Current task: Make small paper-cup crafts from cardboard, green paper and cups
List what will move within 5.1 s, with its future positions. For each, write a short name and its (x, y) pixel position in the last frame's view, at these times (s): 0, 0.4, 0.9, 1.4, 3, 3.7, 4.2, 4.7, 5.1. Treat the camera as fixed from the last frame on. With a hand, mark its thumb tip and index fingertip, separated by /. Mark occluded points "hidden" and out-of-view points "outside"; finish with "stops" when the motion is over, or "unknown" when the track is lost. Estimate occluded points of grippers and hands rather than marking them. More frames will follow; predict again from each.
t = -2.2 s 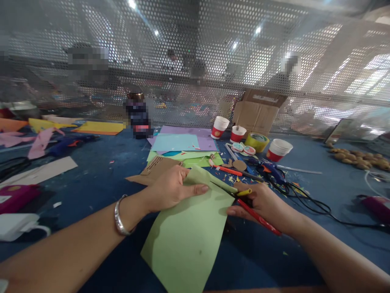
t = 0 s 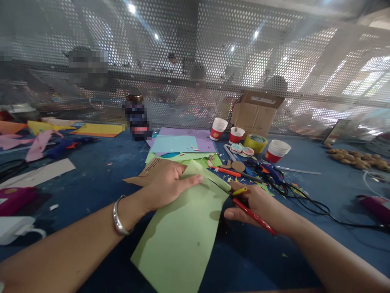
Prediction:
light green paper sheet: (182, 228) (178, 198) (180, 205) (183, 212) (189, 230) (196, 236) (196, 237) (197, 237) (202, 235)
red-handled scissors: (241, 203) (236, 198) (229, 190) (229, 189) (236, 210) (245, 220) stops
left hand: (205, 177)/(202, 186) (189, 159)/(189, 164) (194, 167)/(193, 172) (196, 169)/(195, 173) (207, 181)/(202, 192) (217, 188)/(215, 194) (217, 191)/(216, 196) (217, 190)/(216, 198) (214, 185)/(214, 194)
right hand: (223, 213)/(224, 197) (237, 198)/(234, 188) (218, 211)/(224, 212) (223, 207)/(225, 208) (225, 182)/(233, 200) (222, 190)/(225, 200) (222, 189)/(226, 201) (222, 189)/(227, 201) (225, 185)/(228, 198)

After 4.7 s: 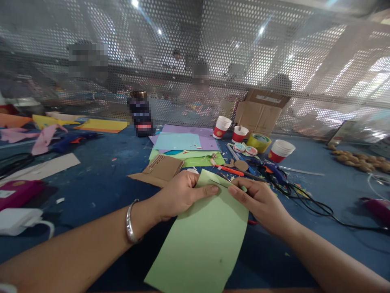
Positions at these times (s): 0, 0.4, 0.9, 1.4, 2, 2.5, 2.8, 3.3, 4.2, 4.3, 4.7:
light green paper sheet: (202, 234) (208, 232) (208, 232) (210, 235) (210, 237) (210, 238) (209, 239) (208, 242) (131, 194) (132, 199) (127, 193)
red-handled scissors: (251, 221) (252, 220) (252, 220) hidden hidden hidden hidden hidden (239, 205) (240, 205) (243, 212)
light green paper strip: hidden hidden hidden hidden hidden hidden hidden (228, 184) (228, 176) (228, 177) (221, 188)
left hand: (223, 188)/(221, 197) (220, 183)/(220, 192) (221, 183)/(220, 195) (225, 187)/(221, 200) (228, 188)/(218, 201) (228, 192)/(220, 203) (228, 192)/(222, 202) (227, 193)/(222, 203) (158, 155)/(158, 148) (168, 152)/(168, 144) (222, 191)/(229, 178)
right hand: (227, 188)/(231, 199) (230, 184)/(233, 197) (230, 185)/(232, 197) (229, 186)/(232, 198) (228, 188)/(233, 200) (226, 190)/(232, 201) (225, 190)/(231, 201) (225, 189)/(233, 202) (229, 183)/(226, 189) (229, 184)/(228, 191) (223, 193)/(224, 196)

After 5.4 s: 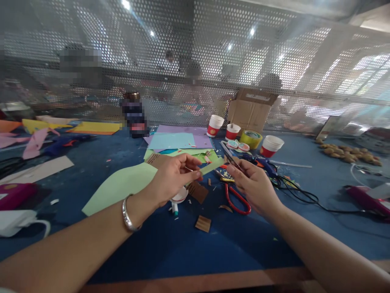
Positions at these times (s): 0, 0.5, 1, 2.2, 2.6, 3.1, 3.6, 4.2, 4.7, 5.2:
red-handled scissors: (233, 182) (231, 180) (232, 179) (230, 185) (228, 186) (227, 186) (229, 184) (226, 184) stops
light green paper strip: (211, 167) (207, 188) (206, 185) (211, 195) (214, 205) (216, 208) (207, 214) (193, 202) (189, 207) (188, 206)
left hand: (204, 172)/(200, 165) (222, 185)/(215, 193) (211, 176)/(209, 172) (216, 174)/(209, 188) (221, 184)/(213, 197) (222, 188)/(215, 201) (224, 196)/(217, 207) (215, 181)/(207, 190) (213, 187)/(203, 195) (213, 188)/(207, 198)
right hand: (227, 165)/(229, 173) (220, 175)/(221, 179) (224, 170)/(224, 172) (225, 169)/(222, 184) (220, 176)/(225, 193) (220, 174)/(228, 193) (214, 183)/(219, 186) (223, 174)/(223, 189) (219, 179)/(224, 194) (218, 180)/(224, 194)

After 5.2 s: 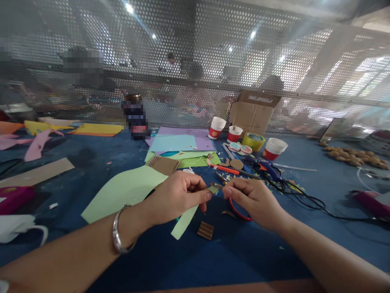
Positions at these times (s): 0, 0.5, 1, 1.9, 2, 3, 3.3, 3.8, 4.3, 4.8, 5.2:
red-handled scissors: (229, 191) (230, 188) (229, 186) (226, 187) (231, 186) (234, 181) (235, 180) (236, 180) (235, 181) (235, 181) (232, 186)
light green paper strip: (191, 213) (196, 192) (200, 188) (213, 180) (218, 180) (218, 183) (221, 182) (223, 184) (222, 186) (221, 189) (218, 192)
left hand: (216, 195)/(210, 205) (215, 179)/(214, 183) (214, 176)/(212, 177) (218, 181)/(221, 183) (217, 179)/(223, 183) (219, 196)/(215, 177) (220, 193)/(214, 186) (220, 193)/(211, 194) (222, 196)/(210, 188) (222, 198)/(217, 194) (228, 201)/(221, 192)
right hand: (222, 186)/(227, 200) (228, 179)/(229, 194) (216, 187)/(223, 194) (215, 187)/(215, 186) (217, 183)/(218, 186) (218, 182)/(221, 185) (218, 183)/(226, 188) (219, 185)/(229, 189) (221, 186)/(227, 188) (223, 183)/(228, 188) (219, 186)/(227, 196)

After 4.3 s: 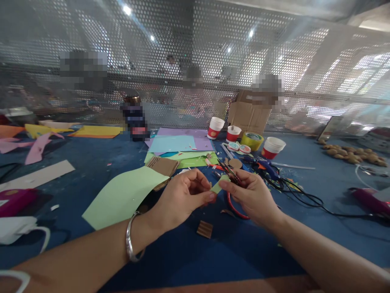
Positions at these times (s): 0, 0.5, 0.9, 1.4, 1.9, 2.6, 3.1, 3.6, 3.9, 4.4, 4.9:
red-handled scissors: (232, 180) (233, 179) (230, 185) (231, 184) (233, 186) (230, 185) (233, 184) (234, 183) (232, 184) (229, 192) (227, 193)
light green paper strip: (220, 185) (219, 188) (216, 191) (213, 194) (216, 198) (215, 198) (222, 202) (219, 194) (217, 196) (212, 189) (214, 191)
left hand: (220, 195)/(208, 188) (220, 197)/(215, 193) (225, 200)/(219, 191) (225, 201)/(210, 191) (230, 201)/(211, 194) (226, 201)/(213, 193) (226, 202)/(218, 199) (226, 194)/(215, 178) (226, 191)/(214, 192) (219, 185)/(211, 188) (221, 187)/(212, 192)
right hand: (219, 185)/(225, 187) (221, 182)/(226, 187) (217, 185)/(225, 195) (219, 183)/(224, 190) (220, 183)/(223, 190) (216, 188)/(220, 190) (221, 192)/(223, 192) (222, 188)/(223, 186) (221, 186)/(222, 188) (225, 178)/(222, 194) (225, 179)/(224, 196)

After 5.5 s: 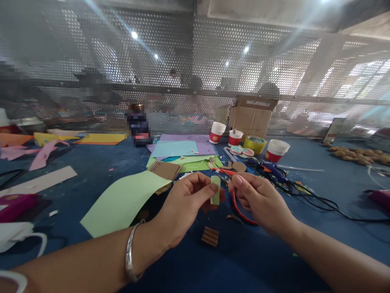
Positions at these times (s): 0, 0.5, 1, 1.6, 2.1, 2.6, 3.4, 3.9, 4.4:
red-handled scissors: (235, 193) (235, 186) (236, 185) (232, 193) (231, 193) (231, 193) (234, 189) (237, 186) (238, 186)
light green paper strip: (215, 190) (219, 198) (217, 196) (215, 190) (208, 190) (217, 189) (217, 191) (215, 189) (217, 187)
left hand: (225, 184)/(215, 190) (230, 195)/(219, 196) (228, 187)/(221, 192) (221, 186)/(216, 188) (219, 190)/(215, 190) (222, 187)/(215, 192) (224, 183)/(220, 192) (223, 181)/(220, 188) (215, 172)/(214, 177)
right hand: (233, 177)/(231, 194) (220, 191)/(225, 192) (220, 192)/(225, 190) (227, 184)/(231, 200) (226, 186)/(232, 202) (226, 184)/(235, 203) (223, 190)/(226, 191) (224, 187)/(225, 190) (224, 186)/(228, 190)

